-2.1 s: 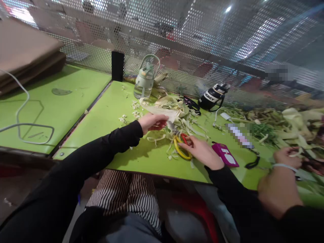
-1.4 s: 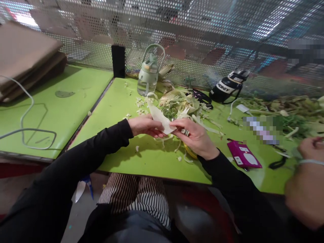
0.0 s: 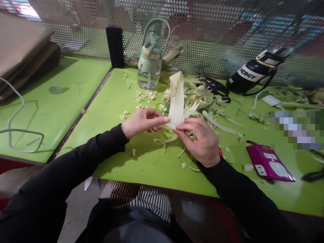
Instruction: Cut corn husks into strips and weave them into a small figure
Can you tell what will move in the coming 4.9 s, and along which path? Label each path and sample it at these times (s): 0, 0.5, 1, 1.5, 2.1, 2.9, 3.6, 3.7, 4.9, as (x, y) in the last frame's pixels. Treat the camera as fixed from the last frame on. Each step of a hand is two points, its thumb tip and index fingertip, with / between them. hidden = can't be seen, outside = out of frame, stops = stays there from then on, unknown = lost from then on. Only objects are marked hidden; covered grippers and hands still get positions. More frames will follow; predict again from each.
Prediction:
pale corn husk strip: (177, 103) (180, 100) (168, 106) (173, 106) (171, 109) (168, 111) (170, 110) (172, 110) (168, 110)
left hand: (169, 121)/(162, 122) (145, 96)/(144, 99) (167, 125)/(163, 127) (174, 132)/(172, 126) (171, 133)/(173, 125) (167, 133)/(167, 129) (172, 133)/(168, 129) (173, 136)/(169, 129) (167, 131)/(169, 131)
right hand: (176, 129)/(176, 129) (178, 128)/(180, 128) (171, 134)/(172, 133) (174, 130)/(176, 132) (172, 132)/(182, 118) (171, 137)/(168, 135) (173, 130)/(173, 132) (173, 130)/(173, 133) (173, 134)/(174, 133)

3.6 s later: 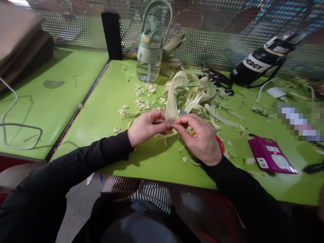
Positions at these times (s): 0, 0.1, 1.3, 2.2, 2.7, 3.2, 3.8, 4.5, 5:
pale corn husk strip: (172, 103) (174, 103) (170, 103) (180, 100) (177, 99) (176, 100) (198, 101) (183, 112) (175, 104)
left hand: (173, 127)/(170, 123) (175, 130)/(171, 123) (168, 125)/(171, 125) (172, 123)/(168, 122) (175, 123)/(168, 123) (174, 125)/(170, 123) (181, 121)/(171, 123) (176, 123)/(171, 124) (172, 123)/(171, 126)
right hand: (175, 124)/(175, 127) (175, 124)/(175, 127) (175, 128)/(176, 127) (176, 127)/(175, 125) (177, 126)/(176, 125) (178, 126)/(176, 126) (182, 124)/(188, 124) (176, 126)/(179, 121) (175, 126)/(177, 121)

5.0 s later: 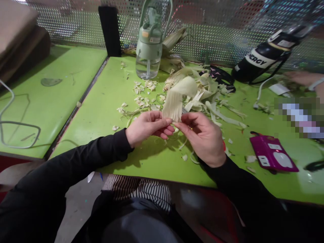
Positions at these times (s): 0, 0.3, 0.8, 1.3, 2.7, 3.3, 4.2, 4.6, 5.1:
pale corn husk strip: (175, 101) (157, 122) (186, 104) (162, 109) (172, 107) (183, 107) (156, 122) (189, 108) (181, 112)
left hand: (172, 120)/(171, 124) (176, 122)/(170, 125) (171, 127)/(164, 127) (170, 125)/(168, 128) (174, 125)/(170, 123) (174, 125)/(171, 124) (168, 128)/(164, 125) (173, 125)/(167, 125) (174, 122)/(174, 125)
right hand: (175, 124)/(177, 119) (177, 124)/(175, 123) (175, 123)/(177, 123) (172, 128)/(173, 126) (173, 124)/(175, 123) (175, 120)/(178, 123) (171, 129)/(171, 127) (176, 121)/(177, 121) (177, 121)/(176, 121)

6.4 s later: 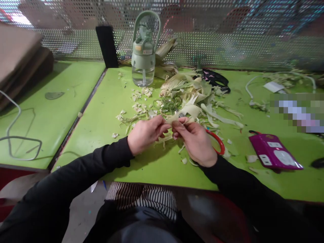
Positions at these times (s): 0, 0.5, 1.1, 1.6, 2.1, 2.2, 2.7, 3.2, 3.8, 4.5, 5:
pale corn husk strip: (183, 114) (177, 109) (179, 112) (184, 120) (178, 111) (176, 107) (174, 107) (170, 104) (168, 103) (179, 112) (177, 113)
red and yellow scissors: (214, 138) (214, 138) (214, 138) (214, 138) (214, 138) (214, 138) (198, 140) (216, 138) (225, 135) (217, 138) (221, 140)
left hand: (169, 127)/(162, 130) (167, 116)/(169, 122) (174, 119)/(169, 120) (172, 126)/(169, 127) (174, 124)/(173, 125) (173, 121)/(172, 122) (171, 119)/(168, 120) (166, 115)/(163, 116) (165, 114)/(163, 116) (171, 123)/(167, 123) (172, 125)/(166, 125)
right hand: (172, 122)/(172, 127) (174, 119)/(176, 123) (176, 119)/(178, 120) (174, 125)/(175, 123) (228, 94)/(216, 99) (184, 120)/(184, 113) (201, 145)/(208, 143) (223, 146)/(224, 142) (216, 147)/(219, 134) (208, 152)/(205, 136) unknown

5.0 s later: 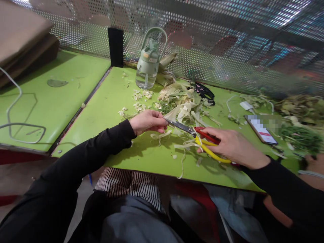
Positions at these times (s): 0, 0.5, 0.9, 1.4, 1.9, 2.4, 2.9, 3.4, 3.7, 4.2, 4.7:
pale corn husk strip: (174, 115) (169, 125) (172, 120) (172, 122) (175, 123) (169, 124) (167, 126) (172, 122) (171, 122) (174, 123) (172, 124)
left hand: (168, 124)/(164, 123) (168, 126)/(166, 127) (169, 120)/(167, 120) (173, 122)/(167, 121) (175, 127)/(171, 124) (170, 124)/(166, 125) (167, 124)/(164, 127) (146, 107)/(144, 109) (143, 112)/(140, 111) (172, 122)/(174, 120) (169, 125)/(166, 127)

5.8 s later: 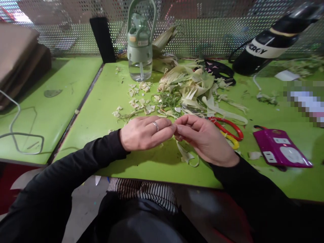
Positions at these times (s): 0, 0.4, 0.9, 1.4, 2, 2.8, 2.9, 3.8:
pale corn husk strip: (175, 125) (170, 125) (171, 118) (177, 115) (190, 110) (178, 118) (178, 119) (194, 106)
small woven husk figure: (125, 118) (125, 118) (130, 114) (170, 113) (172, 119) (172, 118) (172, 117) (168, 113)
left hand: (169, 129)/(171, 128) (169, 127)/(166, 127) (131, 102)/(128, 104) (168, 120)/(165, 117) (171, 123)/(169, 121) (175, 124)/(167, 120) (175, 124)/(168, 120) (170, 118)/(167, 117)
right hand: (172, 125)/(173, 128) (173, 128)/(168, 126) (174, 120)/(174, 119) (178, 116)/(177, 115) (192, 115)/(192, 111) (181, 122)/(175, 121) (181, 123)/(175, 121) (194, 113)/(194, 111)

